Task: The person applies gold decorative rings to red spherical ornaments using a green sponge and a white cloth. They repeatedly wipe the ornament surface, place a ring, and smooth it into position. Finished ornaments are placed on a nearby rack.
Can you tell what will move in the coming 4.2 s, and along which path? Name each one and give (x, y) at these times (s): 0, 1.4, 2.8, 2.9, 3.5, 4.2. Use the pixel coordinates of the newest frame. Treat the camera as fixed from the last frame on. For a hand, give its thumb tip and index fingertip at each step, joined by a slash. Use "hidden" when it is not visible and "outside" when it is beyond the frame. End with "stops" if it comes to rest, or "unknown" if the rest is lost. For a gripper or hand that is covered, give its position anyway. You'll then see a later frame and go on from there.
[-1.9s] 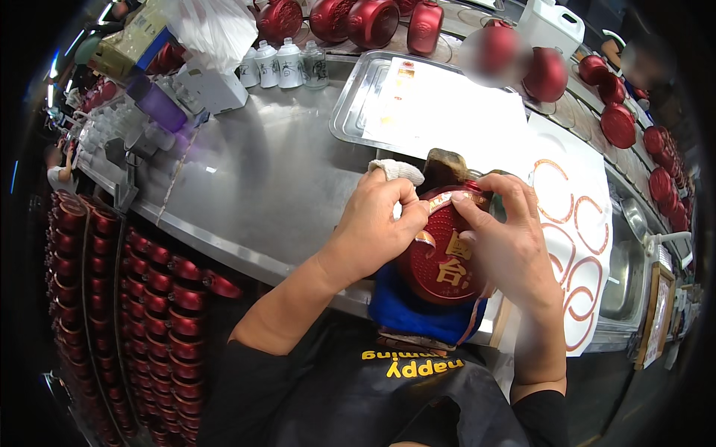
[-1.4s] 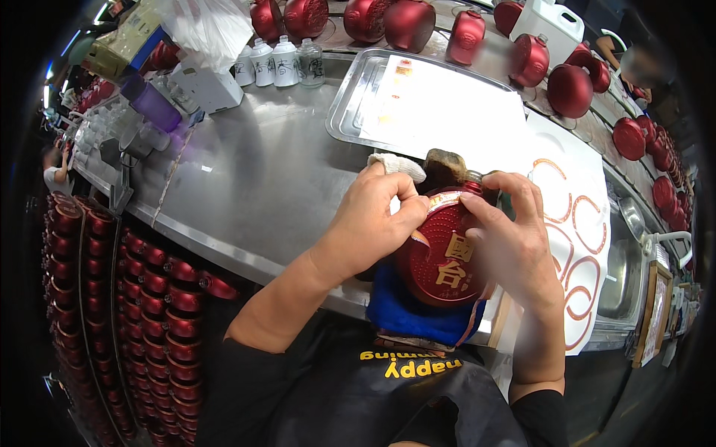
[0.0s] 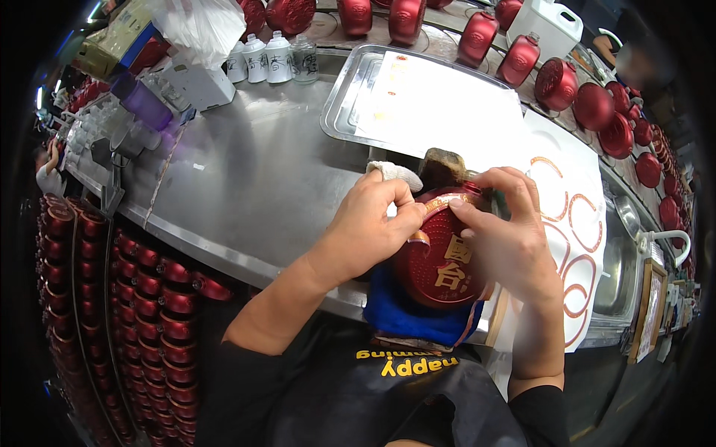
gold ring decal strip: (454, 198) (447, 199) (439, 202) (438, 203) (437, 203) (443, 200)
green scraper card: (500, 203) (486, 207) (489, 202) (489, 202) (491, 205) (487, 210)
left hand: (423, 208)/(405, 223) (416, 223)/(403, 229) (432, 236)/(402, 224) (430, 235)/(402, 223) (402, 282)/(407, 254) (412, 287)/(403, 228)
right hand: (468, 231)/(460, 206) (456, 235)/(444, 208) (461, 230)/(449, 201) (462, 230)/(449, 201) (462, 231)/(449, 199) (460, 235)/(442, 204)

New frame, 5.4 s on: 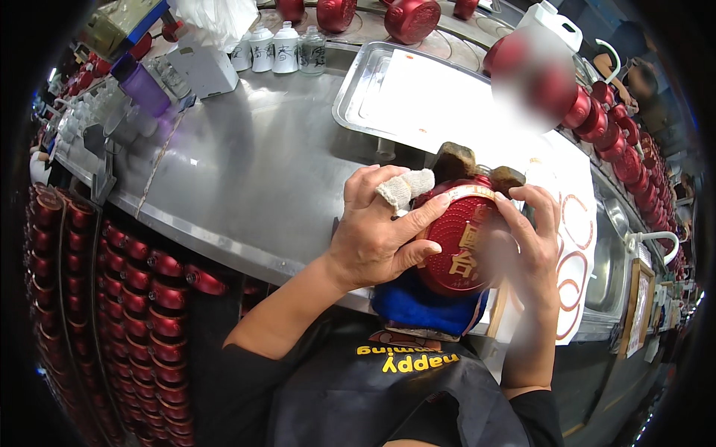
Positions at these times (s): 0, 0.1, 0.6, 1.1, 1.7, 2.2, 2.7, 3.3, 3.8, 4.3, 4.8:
green scraper card: hidden hidden hidden hidden hidden hidden (475, 286) (459, 280) (452, 276) (462, 268) (500, 267)
left hand: (444, 257)/(443, 199) (443, 258)/(444, 199) (443, 245)/(449, 194) (435, 258)/(438, 198) (421, 272)/(413, 205) (420, 253)/(408, 197) (410, 277)/(418, 243) (416, 277)/(418, 253) (413, 270)/(416, 251) (412, 273)/(416, 250) (410, 275)/(425, 254)
right hand: (495, 233)/(498, 199) (496, 235)/(499, 203) (498, 241)/(505, 212) (501, 245)/(511, 216) (504, 259)/(517, 228) (501, 260)/(512, 232) (482, 284)/(486, 257) (460, 277)/(465, 257) (455, 273)/(458, 252) (462, 269)/(467, 247) (499, 267)/(505, 246)

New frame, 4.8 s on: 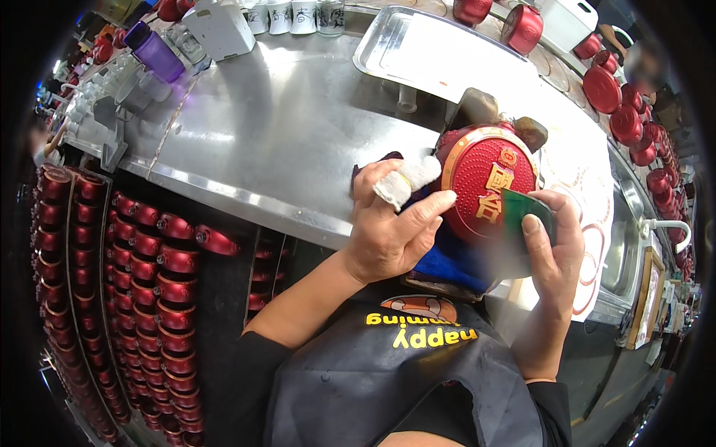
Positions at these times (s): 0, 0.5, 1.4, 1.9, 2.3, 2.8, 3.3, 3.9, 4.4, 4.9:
round red bottle with gold characters: (488, 183) (488, 183) (488, 183) (488, 183) (488, 183) (488, 183) (488, 183) (488, 183) (498, 196) (498, 195)
gold ring decal strip: (500, 133) (501, 133) (526, 151) (524, 176) (517, 159) (492, 137) (491, 136) (502, 139) (518, 163) (518, 162)
green scraper card: (526, 217) (554, 227) hidden hidden hidden hidden hidden hidden hidden hidden
left hand: (434, 222)/(450, 199) (445, 250)/(447, 193) (515, 196)/(519, 130) (526, 206)/(539, 155) (517, 228)/(512, 182) (497, 241)/(497, 233) (498, 250)/(501, 245) (506, 222)/(523, 179) (500, 195)/(522, 162) (500, 193)/(518, 157)
right hand: (526, 217)/(531, 195) (566, 219)/(569, 190) (535, 199)/(529, 169) (522, 215)/(527, 189) (520, 213)/(520, 184) (530, 214)/(534, 181) (523, 205)/(531, 178) (521, 206)/(527, 180) (512, 208)/(526, 193) (509, 204)/(527, 198)

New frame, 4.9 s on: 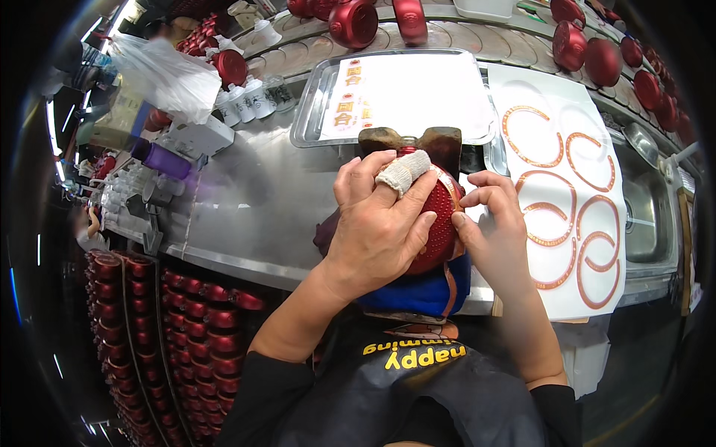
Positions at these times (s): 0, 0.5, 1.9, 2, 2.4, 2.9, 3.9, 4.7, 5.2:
round red bottle with gold characters: (427, 218) (428, 220) (415, 212) (409, 205) (429, 218) (412, 212) stops
gold ring decal strip: (442, 175) (449, 182) (457, 197) (409, 162) (455, 197) (412, 162) stops
left hand: (425, 216)/(431, 173) (429, 215)/(438, 174) (453, 238)/(467, 206) (452, 252)/(470, 217) (439, 233)/(450, 191) (445, 260)/(451, 232) (449, 254)/(449, 239) (452, 263)/(463, 248) (456, 273)/(471, 255)
right hand: (456, 219)/(471, 207) (462, 208)/(468, 208) (465, 233)/(469, 228) (465, 238)/(469, 231) (465, 243)/(467, 239) (462, 249)/(462, 247) (479, 238)/(466, 203) (477, 230)/(459, 205) (482, 232)/(465, 201)

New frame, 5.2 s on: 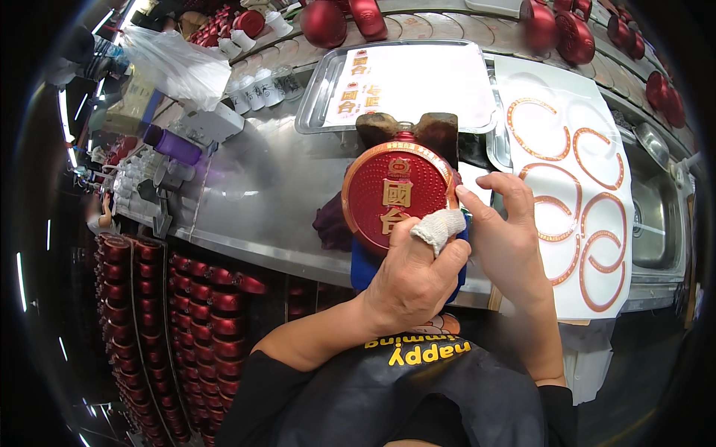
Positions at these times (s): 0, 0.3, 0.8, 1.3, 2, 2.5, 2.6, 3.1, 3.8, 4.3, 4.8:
left hand: (450, 261)/(465, 244) (460, 270)/(476, 252) (455, 279)/(461, 259) (453, 289)/(457, 263) (451, 278)/(464, 254) (449, 296)/(465, 277) (442, 290)/(462, 274) (447, 304)/(464, 282) (441, 287)/(457, 272) (435, 285)/(450, 268) (435, 279)/(438, 256)
right hand: (480, 222)/(461, 188) (481, 220)/(462, 184) (470, 214)/(462, 183) (452, 200)/(461, 194) (461, 197)/(460, 192) (465, 198)/(460, 183) (466, 196)/(458, 174) (477, 203)/(457, 174) (477, 215)/(455, 184) (472, 220)/(451, 191) (475, 230)/(452, 194)

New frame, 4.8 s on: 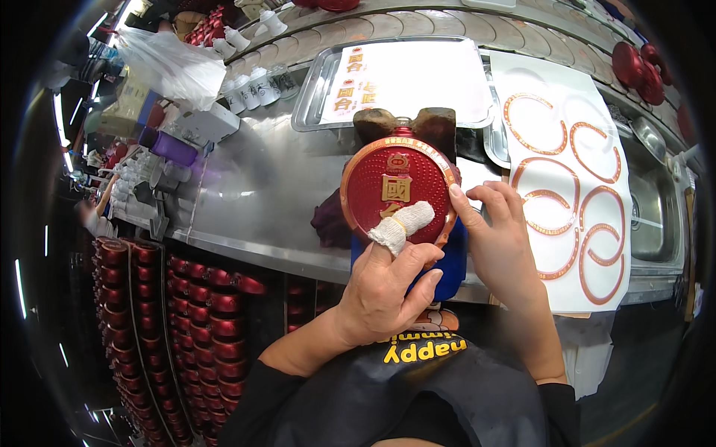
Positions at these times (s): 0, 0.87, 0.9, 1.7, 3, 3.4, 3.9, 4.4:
left hand: (435, 275)/(438, 251) (427, 260)/(429, 240) (427, 260)/(429, 239) (410, 262)/(420, 234) (428, 250)/(403, 201) (416, 253)/(385, 207) (363, 253)/(368, 244) (377, 238)/(367, 235)
right hand: (474, 225)/(451, 189) (464, 251)/(442, 218) (464, 252)/(441, 219) (465, 258)/(440, 226) (431, 239)/(460, 175) (429, 244)/(460, 175) (427, 245)/(461, 177) (436, 239)/(463, 179)

